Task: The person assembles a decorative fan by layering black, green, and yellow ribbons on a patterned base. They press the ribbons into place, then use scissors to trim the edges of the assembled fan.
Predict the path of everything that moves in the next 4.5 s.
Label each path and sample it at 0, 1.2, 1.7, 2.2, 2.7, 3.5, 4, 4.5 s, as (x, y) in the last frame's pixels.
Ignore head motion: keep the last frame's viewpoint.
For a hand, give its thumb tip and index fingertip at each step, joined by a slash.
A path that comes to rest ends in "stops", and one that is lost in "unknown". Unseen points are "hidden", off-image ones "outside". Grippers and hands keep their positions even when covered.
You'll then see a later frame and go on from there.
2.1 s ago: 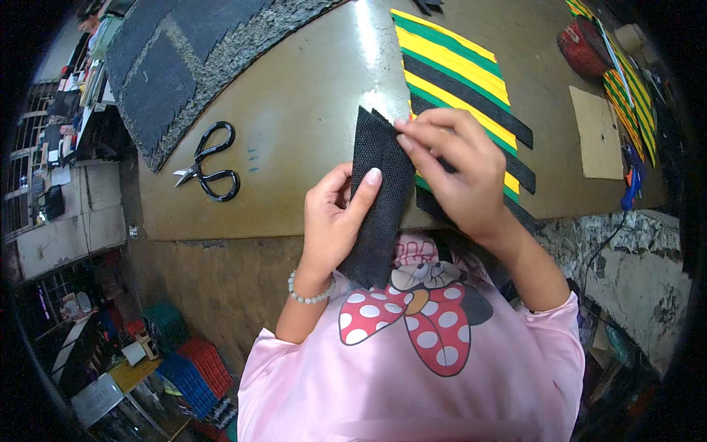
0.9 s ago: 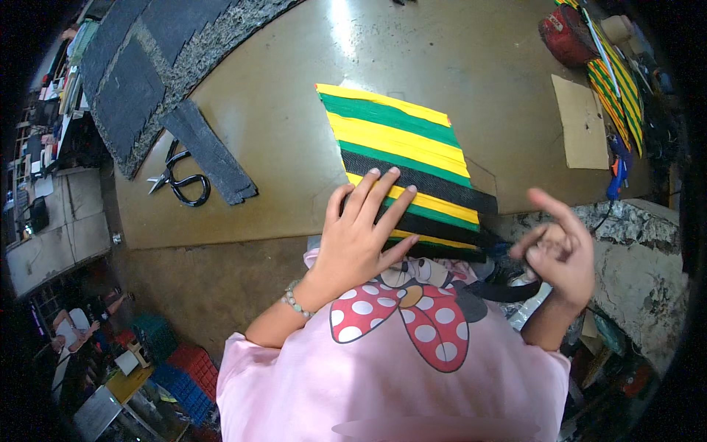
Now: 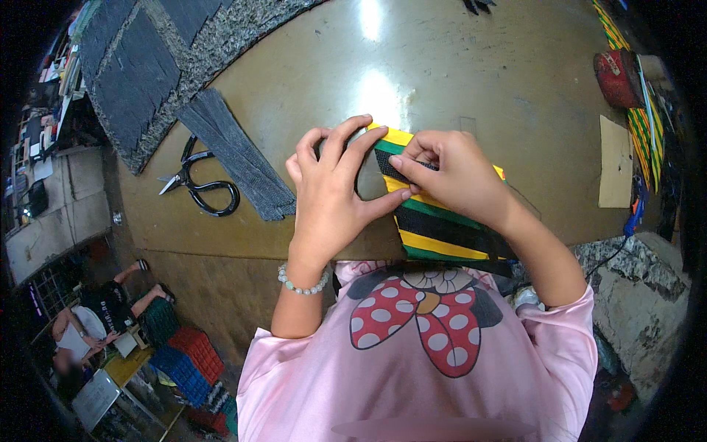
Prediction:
yellow, green and black striped panel: (440, 204) (441, 204) (438, 200) (441, 200) (440, 202) (451, 202) (456, 202) (450, 203)
left hand: (395, 194)/(382, 136) (378, 168)/(384, 141) (372, 175)/(390, 160) (391, 187)/(412, 161) (390, 185)/(405, 167) (434, 216)/(440, 167) (431, 222)/(439, 175) (383, 183)/(383, 150)
right hand: (393, 164)/(403, 170) (453, 180)/(468, 181) (453, 181)/(466, 187) (448, 182)/(463, 186) (447, 183)/(461, 184) (457, 192)/(479, 193) (473, 192)/(487, 192) (461, 200)/(484, 196)

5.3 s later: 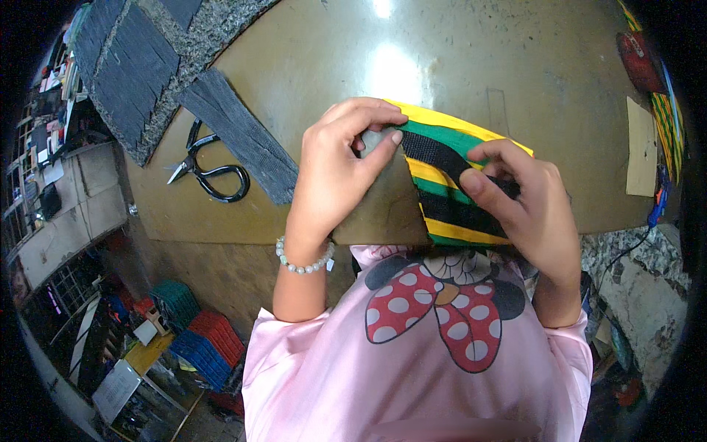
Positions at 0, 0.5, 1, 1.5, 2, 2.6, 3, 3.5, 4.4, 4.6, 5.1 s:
left hand: (395, 139)/(399, 117) (391, 141)/(401, 119) (388, 140)/(399, 119) (388, 138)/(398, 119) (390, 137)/(396, 119) (420, 197)/(440, 153) (429, 203)/(435, 152) (428, 207)/(431, 152) (464, 205)/(466, 147) (461, 209)/(466, 153) (461, 209)/(473, 161)
right hand: (458, 173)/(476, 166) (434, 142)/(428, 155) (452, 160)/(466, 167) (451, 158)/(467, 161) (450, 156)/(466, 163) (445, 156)/(461, 161) (491, 174)/(509, 178) (490, 171)/(505, 176) (485, 175)/(502, 179) (502, 180)/(515, 182) (502, 180)/(516, 181)

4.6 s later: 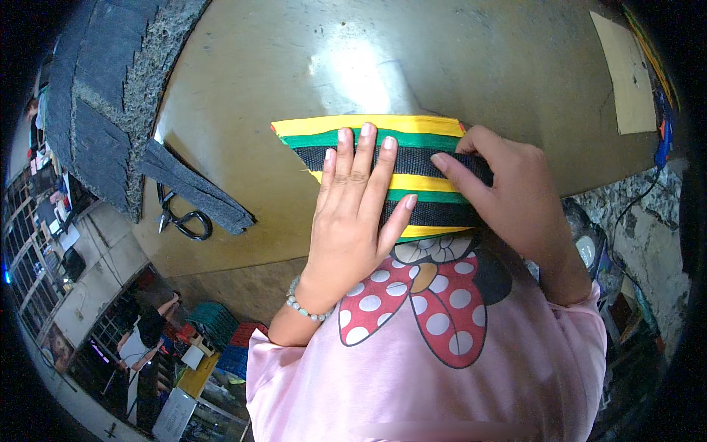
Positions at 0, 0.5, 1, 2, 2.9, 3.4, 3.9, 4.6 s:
yellow, green and black striped panel: (389, 182) (387, 180) (390, 180) (395, 180) (429, 144) (424, 138) (511, 125) (354, 58)
black ribbon strip: (400, 161) (400, 160) (403, 158) (403, 148) (433, 137) (430, 102) (415, 116) (395, 135)
left hand: (404, 200)/(389, 140) (403, 200)/(399, 147) (406, 199)/(422, 147) (415, 196)/(432, 149) (445, 117)/(455, 36) (467, 131)/(467, 74) (451, 137)/(411, 82) (196, 191)/(188, 180)
right hand: (435, 161)/(460, 155) (440, 159)/(464, 153) (474, 158)/(496, 156) (450, 187)/(464, 137) (458, 143)/(475, 96) (531, 159)/(563, 92) unknown

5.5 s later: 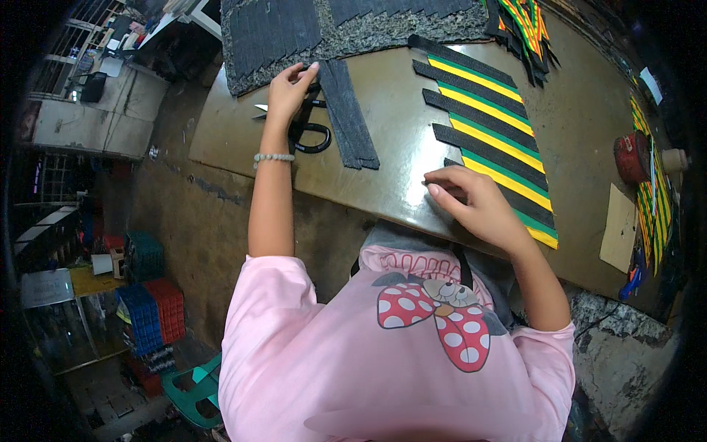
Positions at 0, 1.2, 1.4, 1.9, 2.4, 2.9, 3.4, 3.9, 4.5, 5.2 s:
yellow, green and black striped panel: (486, 130) (486, 130) (486, 130) (477, 139) (474, 142) stops
black ribbon strip: (503, 197) (503, 197) (503, 197) (463, 189) (459, 188) (459, 188) (459, 188) (459, 189) (461, 194) (459, 196)
black ribbon strip: (320, 80) (491, 251) (544, 232) (491, 221) (475, 219) (474, 219) (473, 221) (469, 221) stops
left hand: (317, 68)/(303, 67) (481, 243)/(483, 220) (473, 211)/(479, 195) (428, 207)/(438, 183) (427, 209)/(440, 182) (432, 198)/(437, 181) (433, 198)/(434, 179) (434, 200)/(433, 180) (424, 204)/(447, 202) (439, 218)/(462, 196)
right hand: (431, 194)/(428, 183) (501, 260)/(500, 253) (539, 229)/(541, 227) (482, 216)/(486, 215) (456, 205)/(466, 215) (457, 205)/(465, 214) (454, 208)/(462, 215) (452, 203)/(460, 213) (479, 227)/(488, 238) (473, 226)/(483, 236)

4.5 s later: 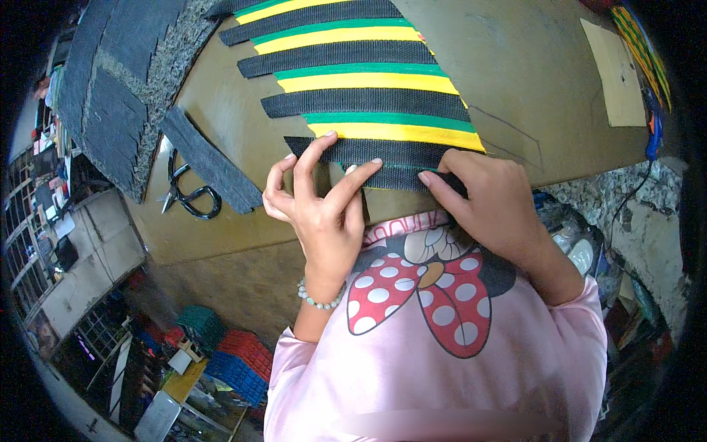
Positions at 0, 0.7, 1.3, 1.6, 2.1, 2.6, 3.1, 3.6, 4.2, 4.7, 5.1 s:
yellow, green and black striped panel: (359, 83) (359, 79) (371, 80) stops
black ribbon strip: (381, 151) (385, 153) (395, 152) stops
black ribbon strip: (418, 179) (419, 179) (437, 180) (437, 181) (443, 181) (446, 182) (456, 184) (452, 183) stops
left hand: (350, 186)/(372, 170) (376, 191)/(386, 150) (427, 217)/(423, 159) (424, 217)/(427, 166) (423, 216)/(425, 169) (424, 211)/(425, 164) (435, 221)/(438, 169) (435, 218)/(437, 166) (439, 221)/(451, 180) (414, 213)/(419, 174) (432, 212)/(441, 176)
right hand: (428, 178)/(451, 179) (421, 179)/(443, 179) (467, 180)/(486, 181) (466, 181)/(485, 183) (467, 185)/(487, 184) (460, 185)/(481, 181) (475, 206)/(493, 201) (492, 193)/(503, 199) (494, 192)/(505, 183) (469, 215)/(466, 177) (499, 196)/(517, 180)

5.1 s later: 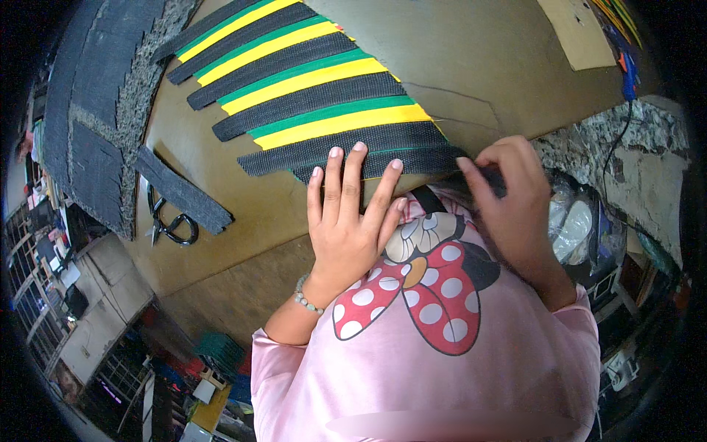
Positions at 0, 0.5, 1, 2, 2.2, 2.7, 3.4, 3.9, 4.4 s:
bundle of black ribbon strips: (182, 191) (182, 191) (182, 191) (182, 191) (182, 191) (182, 191) (182, 191) (192, 179) (295, 234)
black ribbon strip: (398, 164) (399, 162) (399, 161) (421, 155) (417, 155) (420, 155) (384, 163) stops
left hand: (397, 202)/(396, 163) (395, 200)/(396, 162) (393, 199)/(397, 163) (425, 179)/(431, 156) (423, 180)/(431, 157) (424, 176)/(433, 155) (246, 199)/(238, 199) (154, 152)/(148, 162) (275, 218)/(267, 188)
right hand: (462, 171)/(477, 150) (474, 152)/(494, 158) (465, 163)/(468, 137) (469, 170)/(479, 165) (479, 160)/(492, 163) (477, 162)/(489, 157) (473, 174)/(455, 147) (476, 122)/(456, 104) (320, 196)/(312, 179)

